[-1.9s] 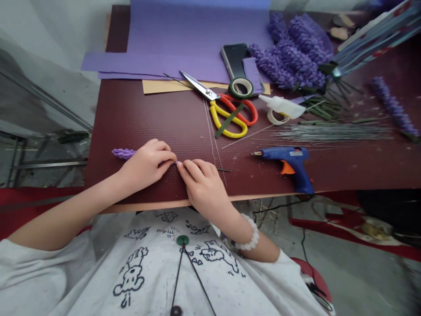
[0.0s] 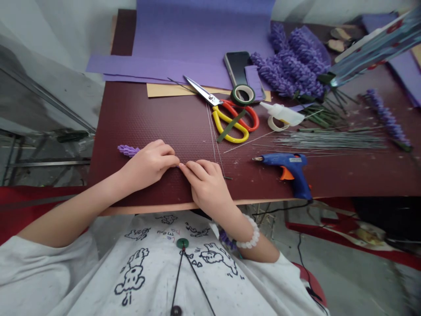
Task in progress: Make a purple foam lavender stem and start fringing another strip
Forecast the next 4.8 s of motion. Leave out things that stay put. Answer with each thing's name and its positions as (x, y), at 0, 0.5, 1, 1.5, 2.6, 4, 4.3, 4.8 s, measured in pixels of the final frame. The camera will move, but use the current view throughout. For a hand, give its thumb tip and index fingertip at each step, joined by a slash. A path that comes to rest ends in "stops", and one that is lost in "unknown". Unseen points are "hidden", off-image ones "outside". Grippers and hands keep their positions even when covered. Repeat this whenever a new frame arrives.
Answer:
purple foam lavender stem: (131, 152) (131, 152) (170, 151) (171, 92) (161, 105) (168, 116) (166, 117) (175, 114)
left hand: (174, 161)/(177, 166) (175, 161)/(176, 166) (169, 153)/(174, 145) (188, 149)/(187, 141) (179, 151)/(179, 149) (181, 155)/(187, 141) (182, 157)/(179, 158) (181, 154)/(178, 153)
right hand: (192, 177)/(178, 165) (192, 177)/(178, 168) (190, 162)/(186, 165) (189, 159)/(185, 158) (185, 162)/(183, 163) (185, 162)/(186, 166) (189, 165)/(189, 168) (191, 162)/(189, 164)

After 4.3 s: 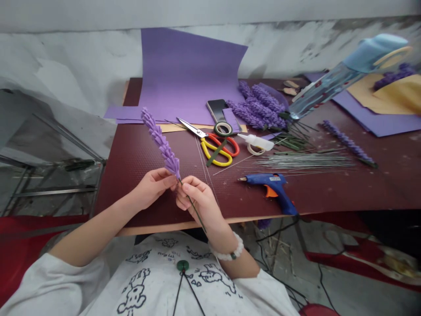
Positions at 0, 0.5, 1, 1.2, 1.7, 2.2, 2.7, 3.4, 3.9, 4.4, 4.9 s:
purple foam lavender stem: (165, 151) (172, 148) (164, 151) (164, 151) (169, 147) (160, 152) (157, 154) (198, 165) (213, 175) (218, 186) (222, 190)
left hand: (177, 180)/(176, 181) (177, 177)/(175, 177) (175, 178)/(179, 173) (177, 177)/(173, 179) (178, 180)/(175, 184) (175, 184)/(175, 182) (174, 185)/(175, 186) (183, 206)/(187, 212) (173, 204)/(196, 218) (177, 219)/(184, 222) (170, 209)/(172, 211)
right hand: (183, 185)/(184, 189) (185, 183)/(185, 185) (182, 185)/(180, 187) (182, 186)/(181, 188) (187, 185)/(186, 186) (185, 191)/(181, 188) (178, 191)/(175, 193) (178, 187)/(183, 189) (195, 194)/(191, 197) (185, 196)/(186, 200) (178, 203)/(179, 206)

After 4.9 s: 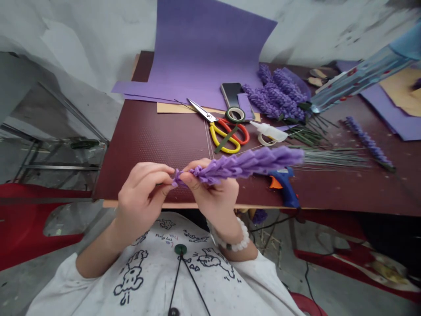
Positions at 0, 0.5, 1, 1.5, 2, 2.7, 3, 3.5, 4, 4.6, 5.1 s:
purple foam lavender stem: (227, 167) (202, 149) (210, 150) (204, 152) (205, 154) (199, 138) (197, 140) (199, 147) (198, 148) (203, 147) (205, 151)
left hand: (171, 183)/(173, 184) (187, 183)/(184, 181) (173, 177)/(181, 178) (191, 194)/(179, 203) (189, 198)/(189, 220) (192, 186)/(184, 195) (185, 182)/(181, 183) (195, 188)/(185, 193) (196, 189)/(186, 189) (187, 180)/(184, 186) (181, 182)/(177, 186)
right hand: (180, 176)/(181, 179) (187, 164)/(185, 167) (193, 165)/(193, 173) (185, 170)/(187, 174) (196, 179)/(190, 185) (191, 176)/(194, 178) (183, 185)/(184, 184) (201, 188)/(208, 197) (190, 177)/(190, 178) (188, 176)/(188, 177) (208, 162)/(209, 157)

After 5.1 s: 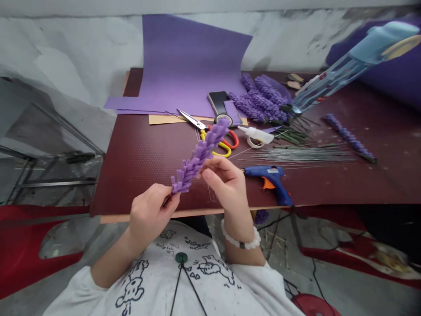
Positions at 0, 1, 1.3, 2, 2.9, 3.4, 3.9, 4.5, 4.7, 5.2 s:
purple foam lavender stem: (197, 161) (186, 161) (181, 163) (180, 151) (177, 123) (179, 127) (173, 126) (162, 133) (158, 139) (157, 141)
blue hot glue gun: (272, 176) (272, 176) (272, 176) (274, 174) (298, 170) stops
left hand: (176, 192)/(173, 197) (175, 190)/(183, 201) (181, 191)/(184, 194) (187, 180)/(176, 186) (192, 149)/(191, 149) (189, 146)/(183, 152) (182, 146)/(177, 144) (182, 148)/(175, 145) (183, 151)/(175, 148) (186, 156)/(180, 149)
right hand: (200, 171)/(200, 167) (185, 167)/(183, 167) (205, 162)/(200, 151) (278, 183)/(280, 182) (232, 152)/(227, 152) (183, 151)/(190, 152) (185, 150)/(185, 157) (185, 161)/(183, 165) (187, 158)/(184, 161) (191, 158)/(183, 158)

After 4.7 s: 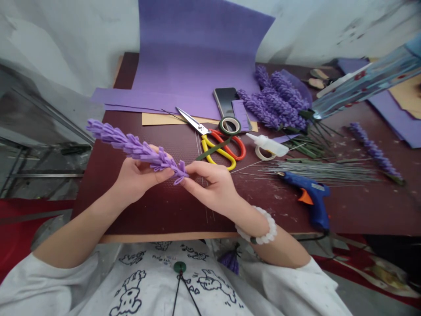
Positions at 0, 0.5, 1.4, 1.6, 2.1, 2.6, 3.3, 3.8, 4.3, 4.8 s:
purple foam lavender stem: (145, 154) (149, 152) (151, 146) (151, 145) (148, 147) (139, 159) (139, 160) (147, 153) (161, 146) (151, 150)
left hand: (176, 172)/(166, 164) (180, 176)/(173, 166) (164, 163)/(166, 146) (165, 164)/(169, 148) (165, 163)/(164, 148) (168, 176)/(166, 169) (165, 164)/(172, 159) (157, 166)/(163, 150) (147, 150)/(168, 141) (164, 153)/(161, 151)
right hand: (180, 179)/(178, 181) (186, 178)/(176, 175) (179, 175)/(182, 178) (182, 174)/(186, 179) (183, 175)/(184, 180) (184, 180)/(181, 181) (181, 180)/(179, 181) (182, 177)/(181, 179) (179, 171)/(182, 178) (169, 178)/(168, 183)

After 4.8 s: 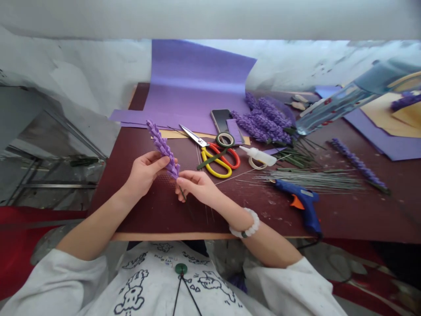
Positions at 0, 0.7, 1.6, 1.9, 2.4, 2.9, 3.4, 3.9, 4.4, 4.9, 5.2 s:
purple foam lavender stem: (165, 153) (167, 160) (179, 166) (179, 161) stops
small green leaf piece: hidden hidden hidden hidden hidden hidden hidden (313, 137) (185, 171) (187, 182) (186, 178)
left hand: (172, 159)/(170, 157) (165, 150)/(169, 147) (176, 172)/(175, 173) (190, 181)/(195, 181) (187, 185)/(188, 183) (186, 184)/(188, 183) (186, 185)/(187, 184) (187, 181)/(188, 179) (186, 173)/(180, 172) (190, 179)/(184, 182) (193, 187)/(184, 183)
right hand: (176, 179)/(174, 185) (172, 178)/(173, 188) (225, 166)/(222, 168) (251, 143)/(250, 143) (290, 153)/(297, 150) (290, 160)/(293, 155) (295, 168)/(295, 166) (318, 142)/(313, 139) (185, 173)/(184, 171) (185, 184)/(188, 183) (184, 189)/(190, 186)

